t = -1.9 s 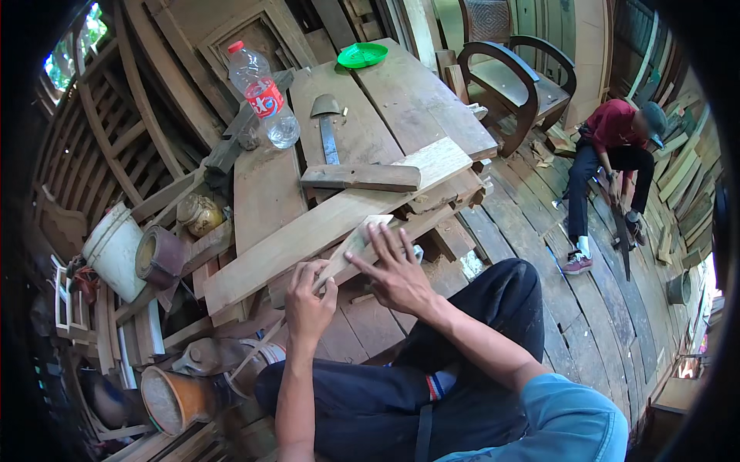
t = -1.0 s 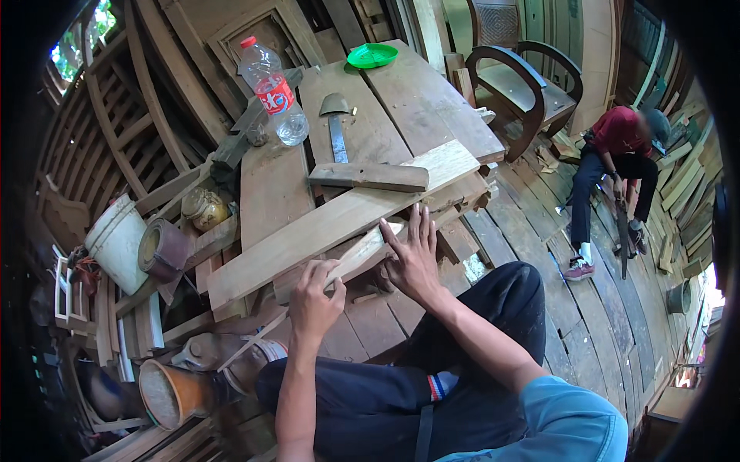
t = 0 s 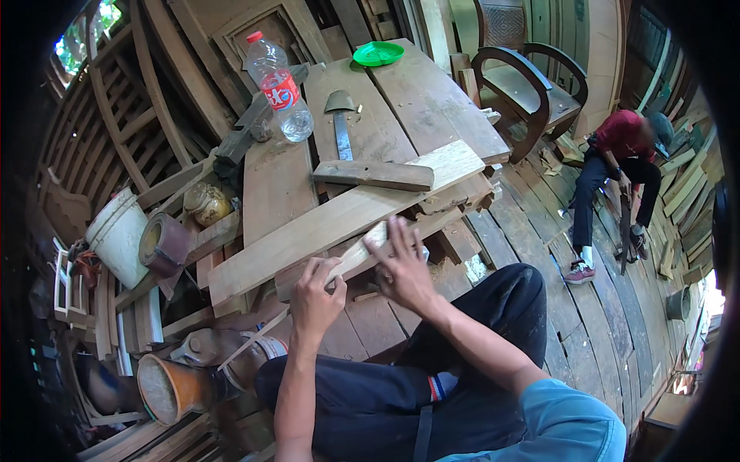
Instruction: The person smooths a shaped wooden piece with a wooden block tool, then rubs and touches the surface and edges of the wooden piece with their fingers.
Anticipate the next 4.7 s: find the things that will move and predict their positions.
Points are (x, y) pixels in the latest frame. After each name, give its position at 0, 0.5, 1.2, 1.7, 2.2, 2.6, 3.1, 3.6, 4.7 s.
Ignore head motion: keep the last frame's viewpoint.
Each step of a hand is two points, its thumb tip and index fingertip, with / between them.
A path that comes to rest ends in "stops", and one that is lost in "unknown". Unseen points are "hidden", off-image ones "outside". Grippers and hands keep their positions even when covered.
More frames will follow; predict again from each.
pale wooden spatula-shaped piece: (339, 268) (340, 268) (340, 269) (337, 270) (340, 268) (338, 267) (302, 236) (302, 234) (300, 255)
dark wooden sanding block: (373, 174) (373, 174) (373, 174) (373, 174) (373, 174) (373, 174) (373, 174) (361, 176) (339, 251)
left hand: (337, 278)/(338, 263) (339, 276)/(338, 261) (336, 277)/(335, 262) (336, 276)/(336, 260) (335, 277)/(333, 260) (333, 278)/(331, 261) (300, 252)/(298, 238) (299, 245)/(306, 228) (306, 252)/(309, 243)
right hand: (385, 269)/(369, 236) (398, 248)/(397, 216) (490, 360)/(451, 296) (506, 326)/(442, 263) (471, 195)/(419, 201) (473, 200)/(414, 216) (427, 234)/(423, 208) (388, 191)/(374, 161) (365, 268)/(355, 235)

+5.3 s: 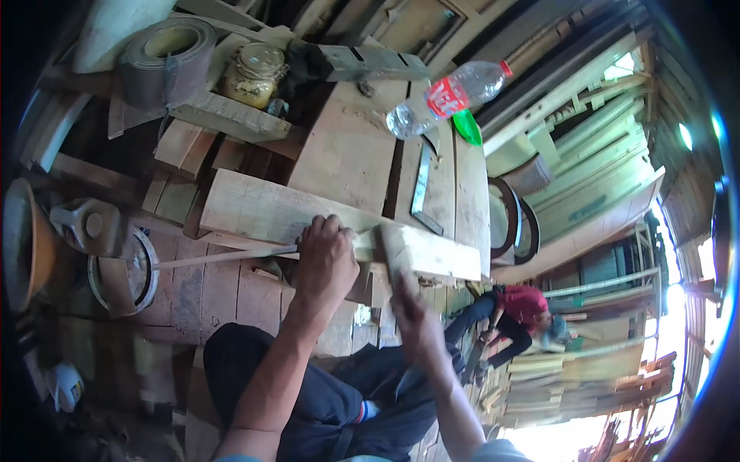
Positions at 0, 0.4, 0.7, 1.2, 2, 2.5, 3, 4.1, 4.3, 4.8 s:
pale wooden spatula-shaped piece: (324, 245) (347, 242) (343, 240) (340, 243) (342, 242) (332, 240) (337, 248) (374, 225) (367, 236) (354, 239)
dark wooden sanding block: (400, 268) (417, 264) (409, 259) (427, 255) (424, 258) (427, 301) (417, 285) (379, 286) (416, 267) (356, 292)
left hand: (346, 245)/(349, 239) (346, 242)/(347, 237) (350, 239)/(351, 234) (353, 245)/(353, 239) (354, 240)/(355, 237) (317, 226)/(306, 222) (295, 286)/(277, 292) (318, 253)/(299, 253) (320, 256)/(287, 260) (316, 264)/(270, 275)
right hand: (399, 298)/(408, 272) (398, 293)/(408, 264) (398, 288)/(407, 259) (410, 274)/(420, 245) (417, 269)/(425, 245) (406, 316)/(438, 293) (398, 300)/(408, 282) (375, 312)/(395, 273) (398, 285)/(420, 258) (362, 312)/(386, 275)

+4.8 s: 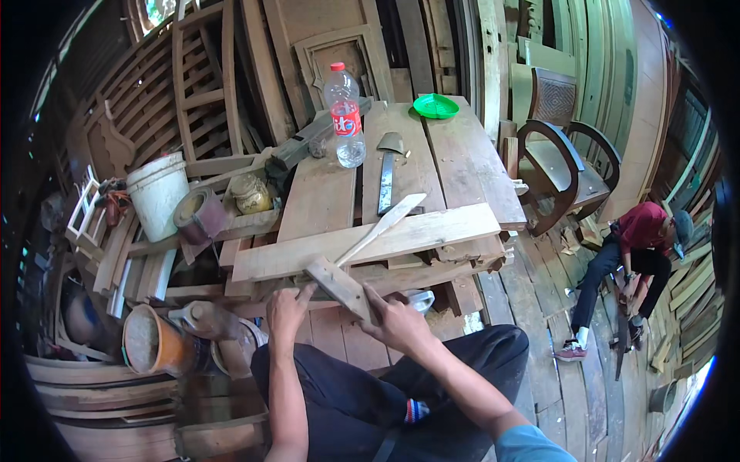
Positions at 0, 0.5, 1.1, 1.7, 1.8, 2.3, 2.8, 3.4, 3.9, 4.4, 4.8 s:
pale wooden spatula-shaped piece: (348, 255) (354, 250) (358, 245) (351, 242) (353, 244) (354, 259) (361, 255) stops
dark wooden sanding block: (348, 292) (406, 243) (417, 243) (424, 237) (418, 248) (412, 255) (442, 230) (446, 226) (440, 242) (435, 245) (418, 262)
left hand: (315, 283)/(297, 303) (310, 271)/(307, 283) (324, 252)/(321, 268) (327, 249)/(328, 264) (326, 253)/(326, 267) (323, 266)/(317, 275) (327, 263)/(323, 274) (329, 263)/(327, 272) (324, 266)/(321, 276) stops
right hand: (370, 309)/(380, 271) (398, 276)/(419, 257) (406, 274)/(430, 267) (422, 262)/(448, 261) (420, 274)/(442, 264) (423, 272)/(451, 262) (440, 251)/(464, 251) (442, 253)/(463, 251) (446, 259)/(471, 258) (444, 271)/(460, 257) (434, 270)/(452, 249)

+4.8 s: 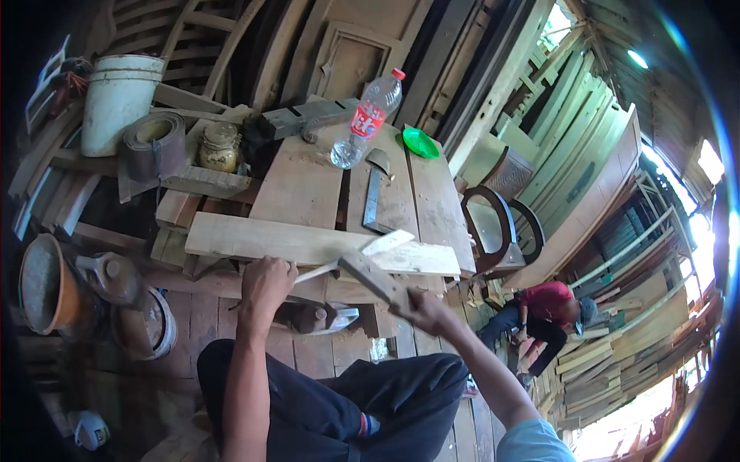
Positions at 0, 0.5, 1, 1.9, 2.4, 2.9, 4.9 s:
pale wooden spatula-shaped piece: (333, 266) (333, 262) (327, 270) (323, 269) (324, 270) (319, 270) (317, 269)
dark wooden sanding block: (378, 282) (410, 257) (404, 257) (394, 259) (375, 276) (397, 254) (405, 258)
left hand: (292, 263)/(280, 274) (297, 262)/(283, 274) (326, 276)/(309, 277) (324, 275)/(302, 278) stops
right hand: (397, 294)/(411, 278) (403, 278)/(417, 278) (396, 282)/(413, 286) (392, 283)/(410, 285) (381, 303)/(399, 298) (395, 283)/(410, 283) (394, 301)/(405, 283)

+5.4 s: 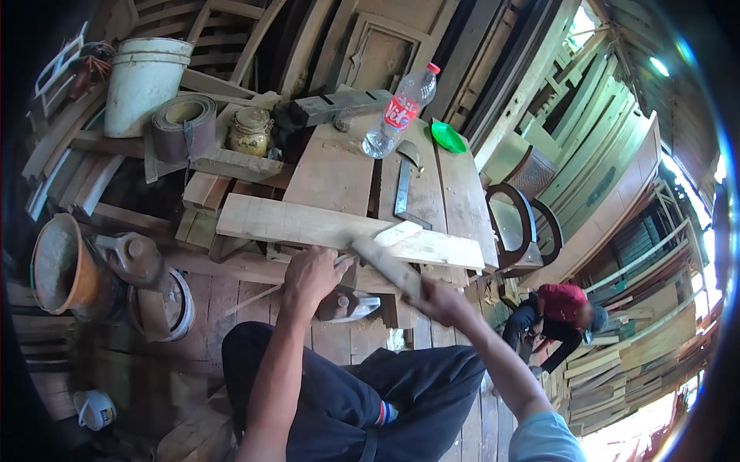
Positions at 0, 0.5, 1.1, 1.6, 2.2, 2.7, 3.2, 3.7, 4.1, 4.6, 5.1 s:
dark wooden sanding block: (392, 270) (420, 248) (426, 245) (388, 277) (402, 268) (412, 255) (431, 247) (410, 264) (421, 264) (414, 262) (431, 247)
right hand: (410, 290)/(424, 281) (413, 278)/(428, 272) (421, 273)/(436, 272) (410, 296)/(427, 284) (410, 294)/(426, 288) (419, 283)/(434, 282) (433, 272)/(437, 271) (423, 292)/(428, 295) (434, 290)/(438, 294) (425, 291)/(430, 293) (430, 282)/(435, 282)

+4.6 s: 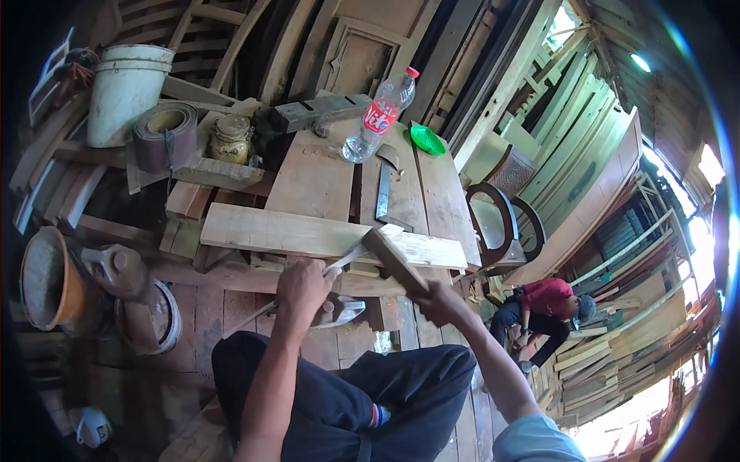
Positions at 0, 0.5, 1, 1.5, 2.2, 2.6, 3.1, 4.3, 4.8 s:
dark wooden sanding block: (398, 264) (414, 249) (389, 273) (405, 256) (381, 271) (380, 270) (415, 257) (411, 249) (368, 284)
left hand: (340, 270)/(321, 274) (338, 269)/(319, 274) (321, 269)/(309, 272) stops
right hand: (410, 293)/(415, 294) (414, 283)/(419, 284) (407, 293)/(413, 286) (409, 280)/(416, 279) (400, 289)/(404, 288) (395, 289)/(404, 279) (401, 297)/(412, 274) (403, 276)/(417, 274) (390, 298)/(404, 291)

